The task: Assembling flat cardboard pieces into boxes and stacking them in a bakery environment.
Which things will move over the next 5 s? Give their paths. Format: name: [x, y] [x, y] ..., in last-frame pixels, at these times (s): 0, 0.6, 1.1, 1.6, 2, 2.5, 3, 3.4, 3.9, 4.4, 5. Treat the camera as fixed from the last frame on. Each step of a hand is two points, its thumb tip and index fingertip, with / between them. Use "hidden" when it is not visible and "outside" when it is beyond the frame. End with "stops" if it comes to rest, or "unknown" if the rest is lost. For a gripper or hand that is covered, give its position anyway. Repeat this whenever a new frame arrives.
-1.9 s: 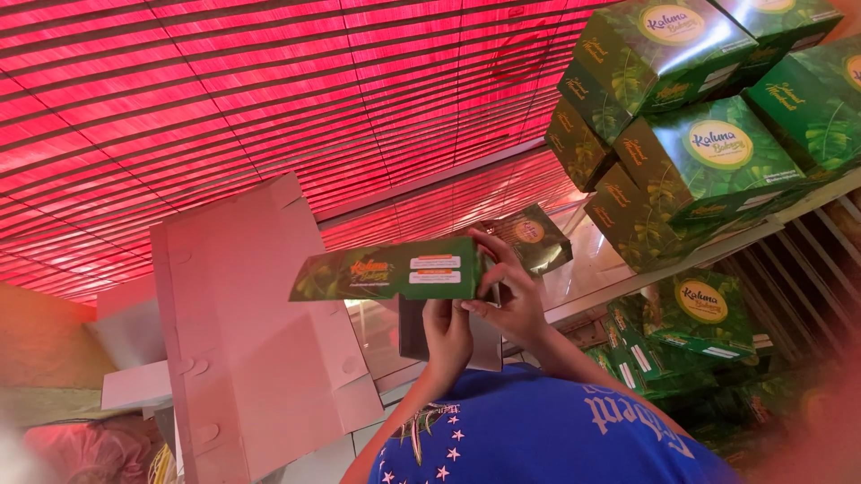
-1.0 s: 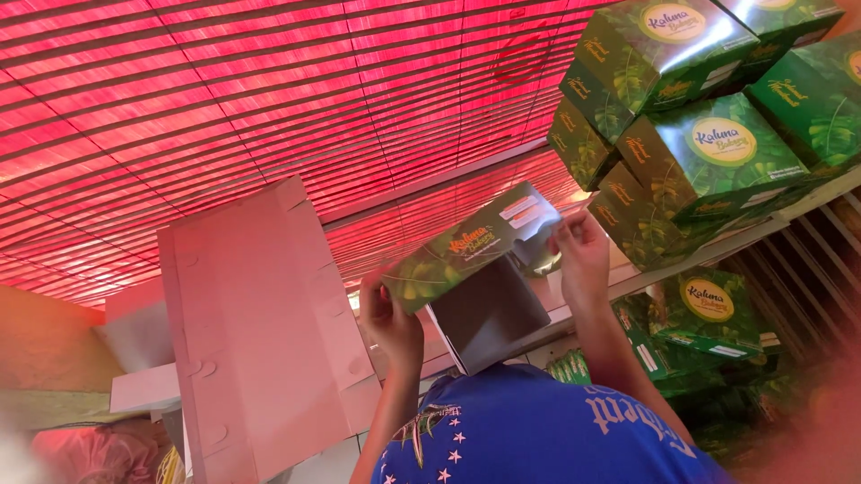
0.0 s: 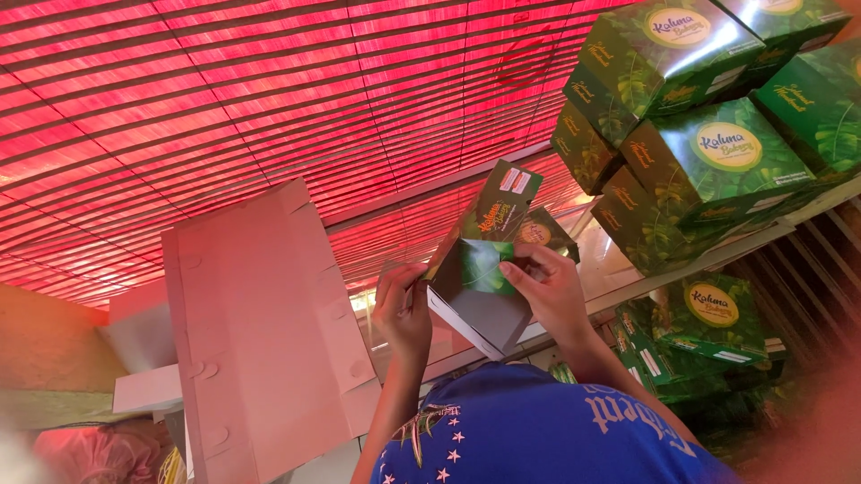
green Kaluna Bakery box: [487, 262] [510, 276] [510, 280] [510, 282] [508, 278] [514, 280] [514, 275] [506, 265] [492, 279] [488, 284] [481, 282]
left hand: [424, 277]/[422, 269] [457, 282]/[457, 274] [457, 283]/[457, 279] [454, 288]/[457, 281] [459, 290]/[459, 281] [469, 287]/[467, 280] [472, 290]/[470, 287] [472, 286]/[463, 274] [435, 282]/[422, 251] [437, 276]/[432, 256] [427, 282]/[419, 255]
right hand: [503, 267]/[499, 262] [487, 293]/[486, 277] [478, 297]/[477, 278] [479, 300]/[478, 281] [479, 300]/[479, 279] [473, 295]/[473, 276] [483, 283]/[480, 271] [480, 278]/[475, 260] [481, 302]/[463, 284] [518, 284]/[520, 259] [511, 259]/[511, 232]

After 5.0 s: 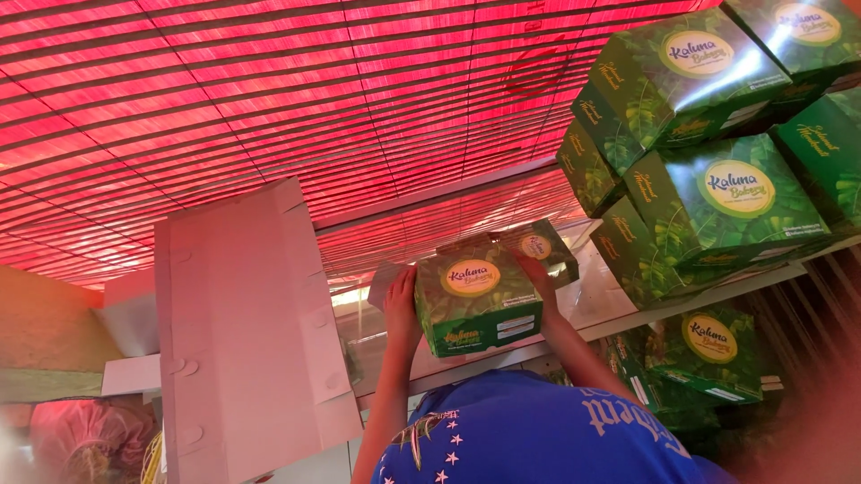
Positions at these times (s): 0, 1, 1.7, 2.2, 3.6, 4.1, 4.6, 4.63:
green Kaluna Bakery box: [476, 298] [474, 289] [474, 279] [486, 294] [790, 186] [790, 166] [810, 165] [810, 165]
left hand: [422, 294]/[415, 266] [474, 298]/[440, 259] [456, 282]/[417, 257] [454, 297]/[441, 273] [753, 275]/[732, 183] [761, 252]/[723, 173] [719, 262]/[690, 209] [698, 259]/[667, 207]
right hand: [509, 277]/[511, 249] [489, 283]/[496, 251] [500, 271]/[503, 244] [535, 308]/[533, 282] [850, 250]/outside outside outside outside

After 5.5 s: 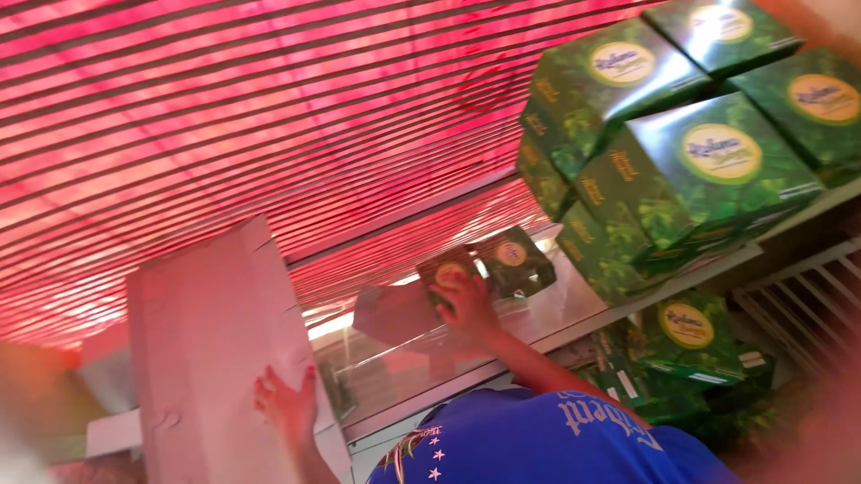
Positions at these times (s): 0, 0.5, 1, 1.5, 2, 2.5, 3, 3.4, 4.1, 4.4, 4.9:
flat cardboard box blank: [226, 370] [226, 370] [226, 370] [211, 416] [192, 407] [389, 305] [393, 313] [393, 313] [379, 317] [375, 321] [376, 324]
left hand: [311, 370]/[263, 367] [329, 380]/[291, 379] [324, 384]/[292, 381] [301, 386]/[299, 384] [242, 410]/[248, 405] [436, 361]/[415, 329] [481, 404]/[451, 347] [483, 413]/[458, 337] [466, 373]/[458, 372] [448, 360]/[442, 364] [470, 368]/[463, 366]
right hand: [437, 312]/[433, 286] [443, 311]/[433, 292] [443, 312]/[434, 294] [444, 313]/[435, 296] [448, 311]/[439, 296] [471, 301]/[466, 287] [486, 308]/[482, 295] [474, 324]/[475, 318] [480, 335]/[477, 328] [481, 344]/[477, 334] [477, 356]/[476, 354]

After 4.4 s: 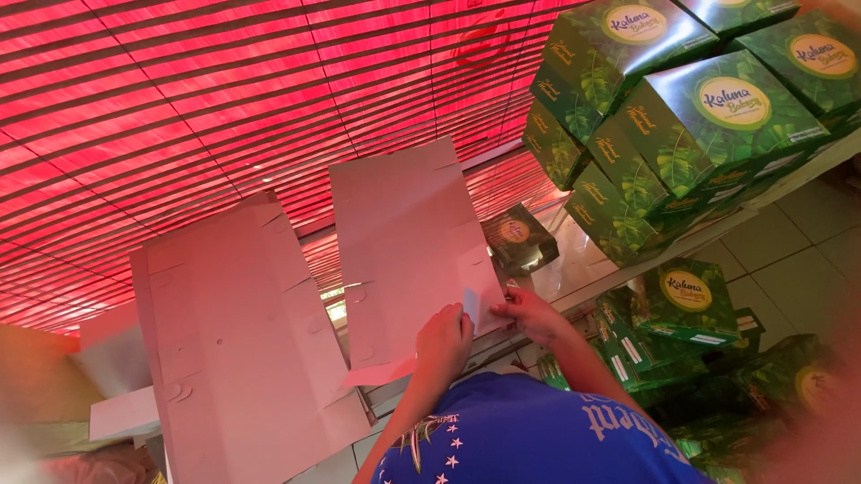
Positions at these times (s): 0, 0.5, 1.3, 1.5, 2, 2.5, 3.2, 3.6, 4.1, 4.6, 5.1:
flat cardboard box blank: [413, 261] [413, 263] [411, 266] [414, 262] [410, 265] [402, 261] [408, 259] [426, 238] [434, 235] [436, 236] [447, 226]
left hand: [466, 316]/[459, 321] [488, 323]/[480, 323] [487, 326]/[479, 322] [491, 327]/[485, 321] [478, 320]/[476, 324] [475, 320]/[478, 319] [443, 376]/[440, 361] [409, 351]/[406, 345] [429, 329]/[408, 316] [427, 323]/[407, 331] [423, 320]/[420, 328]
right hand: [495, 304]/[489, 295] [491, 315]/[489, 314] [499, 308]/[497, 310] [495, 313]/[492, 317] [490, 313]/[491, 317] [483, 316]/[484, 320] [497, 311]/[502, 311] [498, 291]/[505, 282] [460, 329]/[464, 324] [457, 331]/[462, 328] [466, 312]/[466, 309]

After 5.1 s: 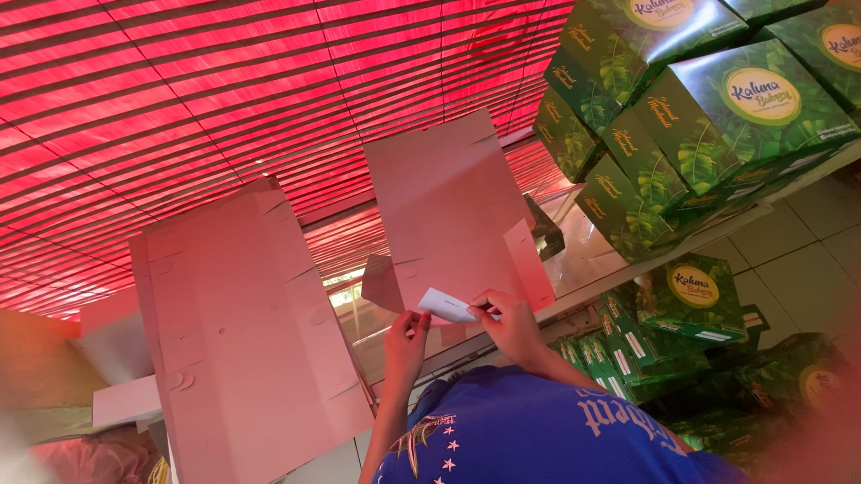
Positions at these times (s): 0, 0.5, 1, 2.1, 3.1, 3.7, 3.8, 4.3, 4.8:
flat cardboard box blank: [455, 222] [454, 230] [450, 231] [452, 233] [450, 243] [446, 251] [447, 251] [449, 255] [449, 257]
left hand: [428, 316]/[424, 324] [430, 326]/[413, 308] [440, 328]/[417, 303] [439, 324]/[434, 322] [458, 343]/[444, 345] [444, 357]/[430, 360] [443, 356]/[430, 363] [426, 341]/[408, 358] [462, 296]/[448, 292]
right hand: [472, 310]/[472, 307] [460, 353]/[456, 345] [463, 346]/[449, 329] [463, 331]/[449, 313] [458, 348]/[449, 345] [441, 356]/[439, 350] [444, 354]/[441, 348] [510, 278]/[528, 263] [505, 285]/[506, 278]

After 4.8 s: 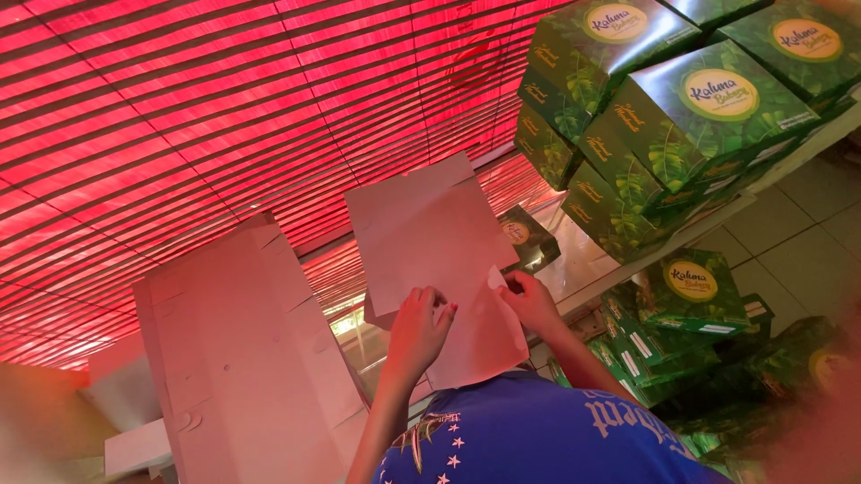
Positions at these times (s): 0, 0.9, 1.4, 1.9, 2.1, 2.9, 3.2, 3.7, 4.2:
flat cardboard box blank: [440, 269] [435, 289] [422, 283] [433, 270] [433, 274] [424, 285] stops
left hand: [454, 306]/[441, 303] [502, 245]/[502, 223] [456, 233]/[440, 230] [456, 272]/[450, 251] [469, 288]/[464, 273] [482, 308]/[476, 286] [489, 319]/[471, 281] [494, 336]/[474, 278] [492, 333]/[476, 276]
right hand: [499, 290]/[500, 283] [480, 318]/[487, 312] [476, 318]/[474, 309] [487, 280]/[484, 283] [483, 277]/[480, 282] [487, 281]/[480, 280] [489, 285]/[482, 278] [487, 287]/[479, 276] [486, 289]/[475, 280]

